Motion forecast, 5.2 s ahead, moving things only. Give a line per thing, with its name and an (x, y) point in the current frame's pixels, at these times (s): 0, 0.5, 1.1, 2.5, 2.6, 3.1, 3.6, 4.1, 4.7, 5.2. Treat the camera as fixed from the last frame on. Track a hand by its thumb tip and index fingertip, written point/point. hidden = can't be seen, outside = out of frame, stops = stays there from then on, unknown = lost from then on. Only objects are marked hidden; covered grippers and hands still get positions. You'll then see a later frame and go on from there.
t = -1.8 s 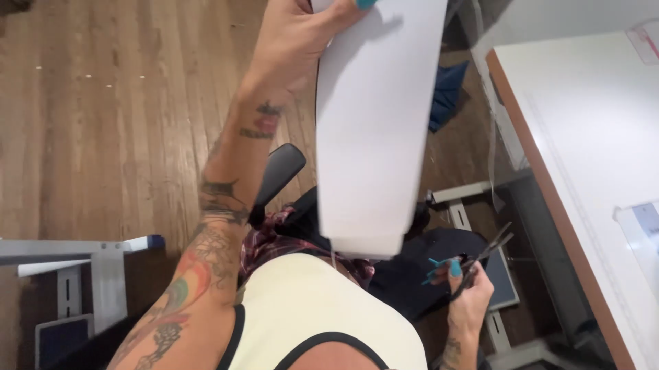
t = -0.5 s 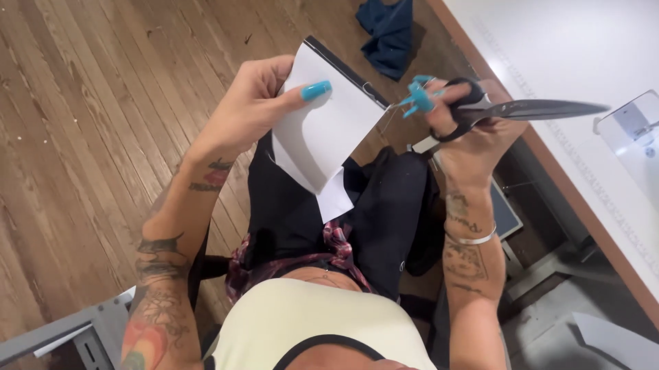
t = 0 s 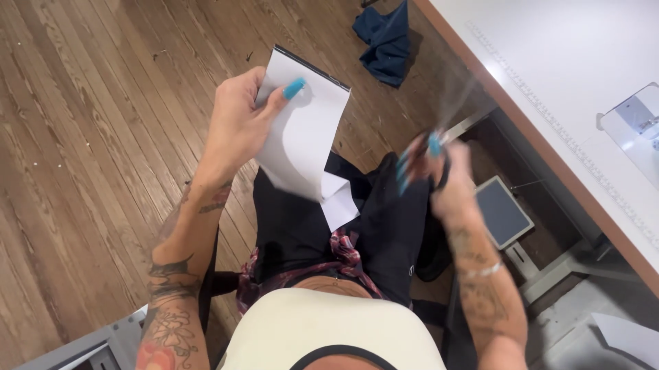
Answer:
black-handled scissors: (441, 139) (379, 162) (392, 159) (450, 189) (450, 191) (431, 228) (435, 226) (449, 226) (452, 192) (439, 174)
sewn black and white fabric piece: (304, 128) (337, 134) (352, 150) (379, 183) (375, 186) (373, 196) (376, 171) (378, 179) (383, 178) (372, 167)
left hand: (297, 84)/(275, 107) (325, 103)/(307, 117) (348, 121)/(336, 131) (369, 169)/(368, 161) (353, 161)/(367, 157) (333, 151)/(307, 155) (328, 151)/(324, 150) (343, 155)/(328, 161) (363, 140)/(368, 178) (375, 151)/(377, 158)
right hand: (432, 148)/(418, 149) (392, 170)/(351, 198) (376, 166)/(370, 188) (399, 175)/(420, 171) (404, 175)/(420, 174) (410, 202)/(424, 209) (415, 203)/(428, 207) (417, 195)/(431, 199) (414, 181)/(429, 176) (421, 180)/(468, 172)

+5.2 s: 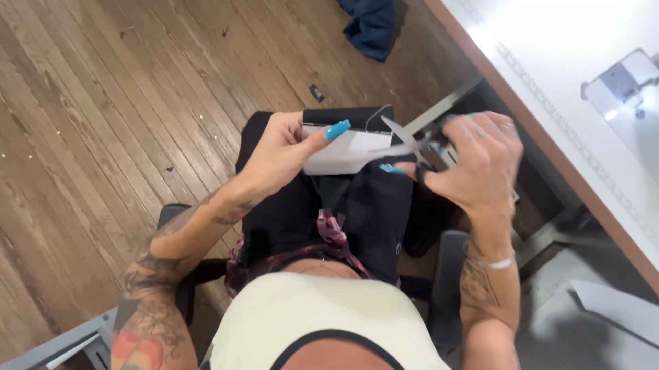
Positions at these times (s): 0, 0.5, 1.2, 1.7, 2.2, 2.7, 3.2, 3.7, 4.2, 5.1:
black-handled scissors: (417, 147) (407, 145) (513, 132) (464, 128) (438, 121) (450, 105) (408, 140) (484, 96) (321, 106) (382, 71)
sewn black and white fabric piece: (345, 142) (337, 150) (346, 147) (357, 176) (353, 76) (353, 108) (345, 91) (326, 54) (233, 69) (307, 123)
left hand: (347, 125)/(350, 133) (330, 119)/(304, 153) (331, 130)/(343, 136) (340, 154)/(353, 162) (296, 29)/(309, 24) (331, 101)/(346, 89) (314, 110)/(326, 93) (283, 55)/(321, 46) outside (313, 147)/(264, 94)
right hand: (398, 154)/(446, 144) (389, 154)/(449, 154) (441, 116)/(461, 111) (401, 121)/(417, 118) (388, 160)/(399, 121) (409, 104)/(436, 100) (355, 149)/(386, 130) (469, 91)/(451, 66) (293, 128)/(303, 111) (331, 84)/(342, 84)

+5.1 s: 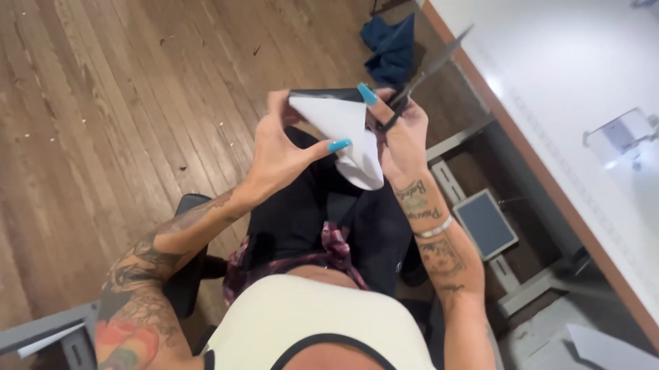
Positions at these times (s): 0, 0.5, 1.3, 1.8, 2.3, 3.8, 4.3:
black-handled scissors: (410, 88) (418, 96) (389, 111) (441, 96) (361, 136) (565, 97) (308, 101)
sewn black and white fabric piece: (338, 125) (334, 120) (318, 128) (322, 142) (313, 125) (269, 59) (241, 71)
left hand: (342, 146)/(305, 95) (335, 112)/(321, 104) (255, 73)/(267, 62) (307, 120)/(312, 117) (278, 85)/(291, 93) (227, 17)/(224, 9) (273, 66)/(287, 51)
right hand: (363, 94)/(372, 97) (370, 100)/(381, 102) (345, 125)/(365, 121) (393, 94)/(401, 100) (327, 146)/(342, 136) (519, 70)/(539, 66) (264, 113)/(287, 95)

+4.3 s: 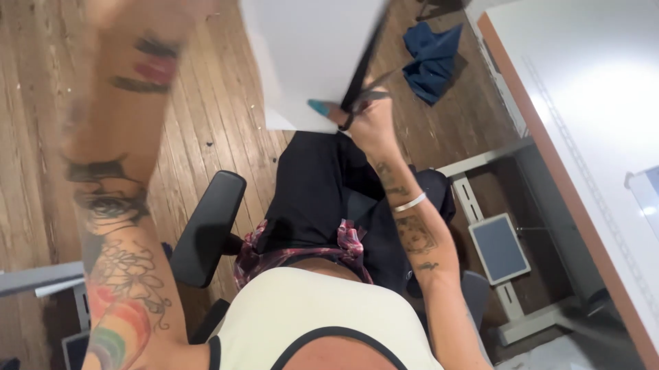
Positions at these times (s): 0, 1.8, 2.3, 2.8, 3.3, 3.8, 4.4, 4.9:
black-handled scissors: (358, 98) (361, 111) (329, 106) (299, 102) (233, 149) (180, 209) (183, 197) (188, 208)
sewn black and white fabric piece: (314, 62) outside stops
white fabric strip: hidden outside outside outside outside (138, 240) (170, 221) hidden
right hand: (312, 103)/(338, 89) (341, 109)/(348, 118) unknown

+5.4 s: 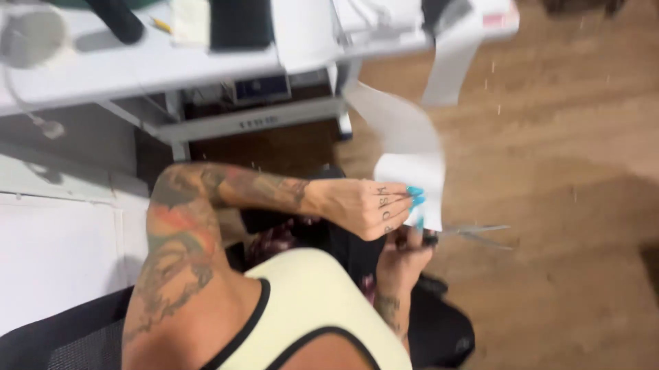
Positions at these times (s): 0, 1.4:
black-handled scissors: (445, 234) (492, 287)
white fabric strip: (410, 164) (464, 247)
left hand: (403, 219)/(409, 209) (363, 160)/(368, 154)
right hand: (415, 219)/(421, 209) (470, 252)/(483, 265)

